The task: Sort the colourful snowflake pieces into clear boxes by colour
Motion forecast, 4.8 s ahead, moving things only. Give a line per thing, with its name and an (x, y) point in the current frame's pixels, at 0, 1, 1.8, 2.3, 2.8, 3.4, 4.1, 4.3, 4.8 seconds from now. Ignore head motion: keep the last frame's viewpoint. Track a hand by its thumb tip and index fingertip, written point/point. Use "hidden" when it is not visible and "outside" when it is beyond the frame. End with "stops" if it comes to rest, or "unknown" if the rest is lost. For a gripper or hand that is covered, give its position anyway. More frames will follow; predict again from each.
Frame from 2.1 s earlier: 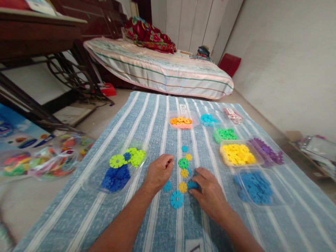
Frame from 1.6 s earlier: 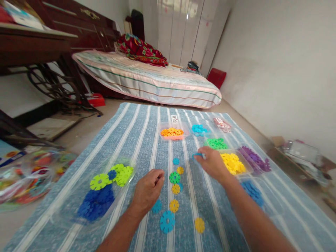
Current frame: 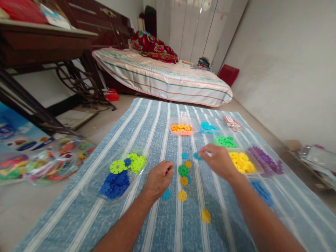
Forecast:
light blue snowflake piece: (188, 179) (188, 179) (188, 179) (188, 179) (188, 179) (189, 184) (195, 157) hidden hidden
right hand: (200, 152)/(199, 155) (183, 173)/(182, 168) (210, 150)/(208, 148) (189, 182)/(182, 167) (190, 185)/(188, 183) (188, 191)/(188, 187) (198, 158)/(196, 162) (208, 126)/(210, 129) (203, 208)/(199, 201)

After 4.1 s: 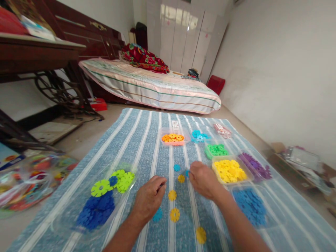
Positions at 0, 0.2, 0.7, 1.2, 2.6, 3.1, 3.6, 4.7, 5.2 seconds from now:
yellow snowflake piece: (201, 235) (201, 235) (202, 239) (208, 219) hidden hidden hidden hidden hidden
right hand: (191, 171)/(190, 175) (200, 136)/(202, 139) (199, 228)/(194, 220) (212, 211)/(210, 219) (223, 169)/(222, 167) (176, 172)/(177, 172) (185, 156)/(184, 161) (174, 177)/(175, 181) (190, 160)/(189, 161)

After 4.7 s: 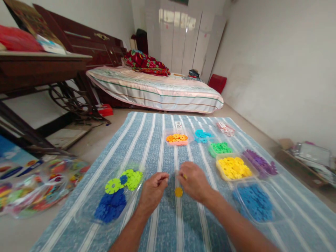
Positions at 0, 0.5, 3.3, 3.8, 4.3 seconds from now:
clear box of lime and dark blue pieces: (114, 195) (114, 195) (179, 161) (184, 168) (184, 168)
left hand: (167, 179)/(170, 178) (167, 179)/(170, 178) (184, 171)/(189, 171) (180, 154)/(179, 143) (169, 137)/(167, 131)
right hand: (180, 174)/(180, 178) (194, 157)/(193, 158) unknown

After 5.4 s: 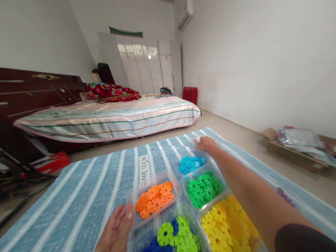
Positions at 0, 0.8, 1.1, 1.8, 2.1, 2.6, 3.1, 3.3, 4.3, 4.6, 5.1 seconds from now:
clear lid with label: (198, 143) (206, 141) (209, 140) (185, 162) (183, 157) (185, 159) (188, 159) stops
clear lid with label: hidden hidden hidden (211, 146) (211, 146) (209, 145) (208, 143) (206, 178) (207, 184) stops
plain clear lid: hidden hidden hidden hidden hidden hidden hidden hidden (205, 146) (205, 136) (187, 237)
left hand: (130, 212)/(125, 204) (136, 209)/(130, 205) (136, 209)/(131, 206) (145, 187)/(138, 174) (172, 154)/(169, 153) (173, 162)/(165, 156) (176, 162)/(172, 164) (178, 163)/(174, 165) (178, 164)/(176, 163) (183, 163)/(179, 163) (135, 220)/(135, 215)

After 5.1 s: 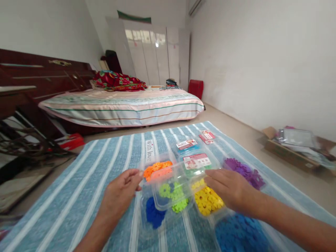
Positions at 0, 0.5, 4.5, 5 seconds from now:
plain clear lid: (177, 186) (154, 170) (156, 166) (156, 166)
clear lid with label: hidden hidden (205, 135) (233, 218)
left hand: (144, 174)/(143, 175) (127, 189)/(129, 192) unknown
right hand: (216, 185)/(205, 183) (175, 169)/(173, 171) (203, 137)/(205, 135) outside/(227, 195)

